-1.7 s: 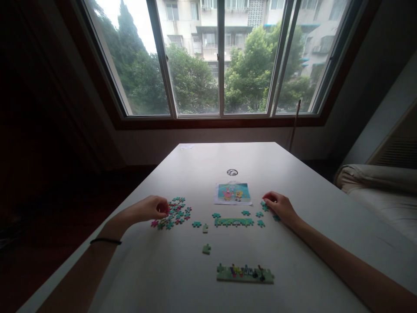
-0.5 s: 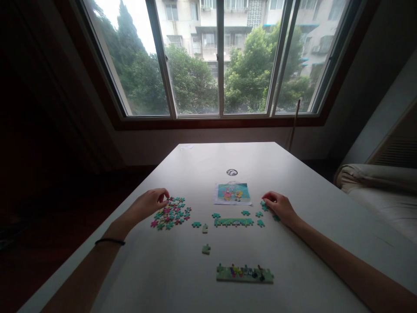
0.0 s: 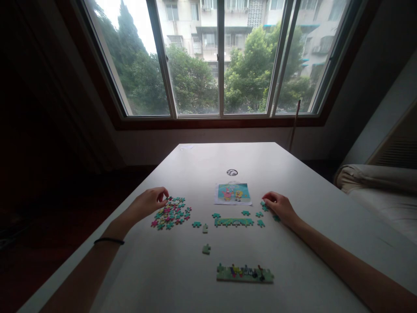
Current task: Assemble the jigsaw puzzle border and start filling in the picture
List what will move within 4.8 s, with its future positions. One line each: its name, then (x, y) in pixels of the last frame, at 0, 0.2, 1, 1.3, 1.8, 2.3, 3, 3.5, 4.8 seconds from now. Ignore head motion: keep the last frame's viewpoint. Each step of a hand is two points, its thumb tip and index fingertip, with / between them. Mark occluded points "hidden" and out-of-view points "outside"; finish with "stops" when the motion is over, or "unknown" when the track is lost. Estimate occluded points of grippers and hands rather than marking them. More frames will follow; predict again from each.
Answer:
left hand: (166, 201)/(167, 199) (168, 201)/(167, 200) (166, 211)/(166, 212) (163, 214)/(165, 213) (168, 206)/(170, 203) (163, 202)/(163, 200) (164, 201)/(165, 200) (167, 200)/(165, 200) (182, 214)/(182, 211)

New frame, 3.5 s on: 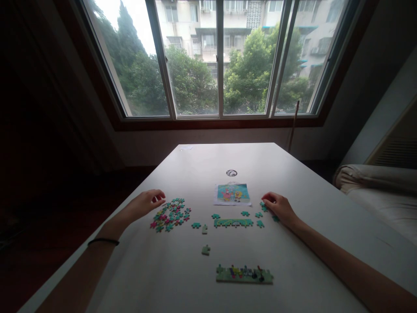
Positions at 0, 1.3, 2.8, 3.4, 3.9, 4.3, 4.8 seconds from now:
left hand: (166, 201)/(164, 201) (181, 215)/(182, 212) (206, 218)/(201, 224) (205, 216)/(201, 223) (205, 216)/(201, 223) (205, 217)/(201, 224) (202, 213)/(201, 222)

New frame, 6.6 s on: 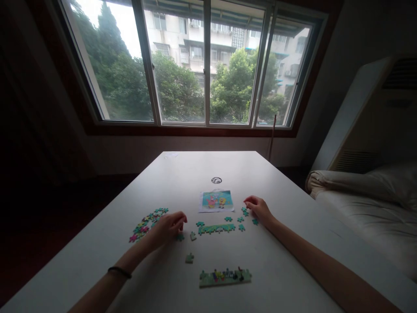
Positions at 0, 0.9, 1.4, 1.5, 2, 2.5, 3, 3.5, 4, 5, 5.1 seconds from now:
teal jigsaw piece: (180, 237) (180, 237) (180, 237) (180, 237) (180, 237) (180, 239) (179, 241) (178, 238) (179, 231) (208, 244) (213, 248)
left hand: (185, 219)/(185, 226) (190, 236)/(191, 238) (185, 236)/(185, 237) (180, 235)/(182, 233) (172, 239)/(176, 237) (178, 237)/(177, 237) (173, 242)/(177, 241) (175, 239)/(175, 238) (179, 227)/(180, 233) (208, 240)/(209, 231) (212, 245)/(214, 233)
right hand: (247, 203)/(245, 203) (246, 203)/(244, 203) (247, 203)/(244, 203) (246, 203)/(244, 203) (246, 203)/(245, 204) (246, 203)/(244, 203) (246, 203)/(244, 204) (246, 203)/(244, 204) (246, 204)/(244, 204) (242, 204)/(240, 205) (234, 213)/(233, 217)

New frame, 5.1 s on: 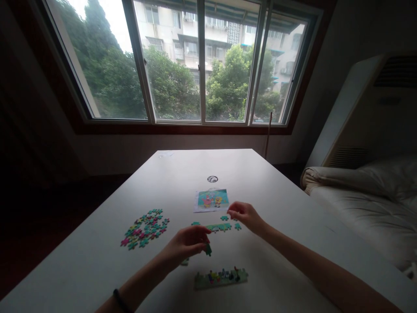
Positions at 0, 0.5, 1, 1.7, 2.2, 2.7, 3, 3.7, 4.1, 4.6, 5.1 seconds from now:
teal jigsaw piece: (208, 250) (215, 256) (237, 245) (237, 239) (236, 240) (240, 235) stops
light green edge piece: (185, 262) (185, 262) (185, 262) (185, 262) (185, 262) (185, 262) (185, 262) (185, 251) (186, 245) stops
left hand: (207, 246)/(210, 234) (216, 250)/(213, 247) (228, 312)/(241, 297) unknown
right hand: (229, 213)/(229, 216) (215, 253)/(219, 253) (238, 243)/(241, 248) (240, 238)/(242, 242) (240, 242)/(239, 242) (242, 234)/(241, 237) (245, 231)/(245, 235) (264, 202)/(264, 205) stops

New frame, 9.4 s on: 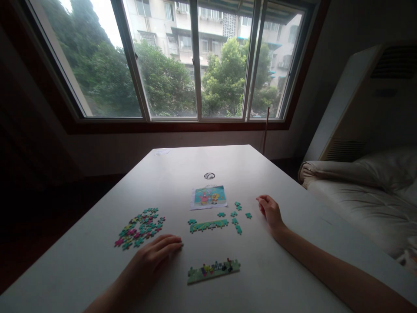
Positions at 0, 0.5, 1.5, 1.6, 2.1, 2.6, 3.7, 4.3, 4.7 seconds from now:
teal jigsaw piece: (235, 222) (235, 221) (247, 209) (249, 208) (246, 218) (243, 224) hidden hidden hidden
teal jigsaw piece: (222, 215) (222, 215) (222, 215) (222, 215) (222, 215) (222, 215) (220, 214) (241, 203) (237, 218)
right hand: (258, 198)/(259, 201) (239, 222)/(234, 221) (246, 210)/(244, 209) (248, 207)/(246, 208) (244, 216)/(244, 218) (239, 219)/(242, 221) (223, 210)/(223, 210) (242, 202)/(241, 204) (236, 218)/(236, 219)

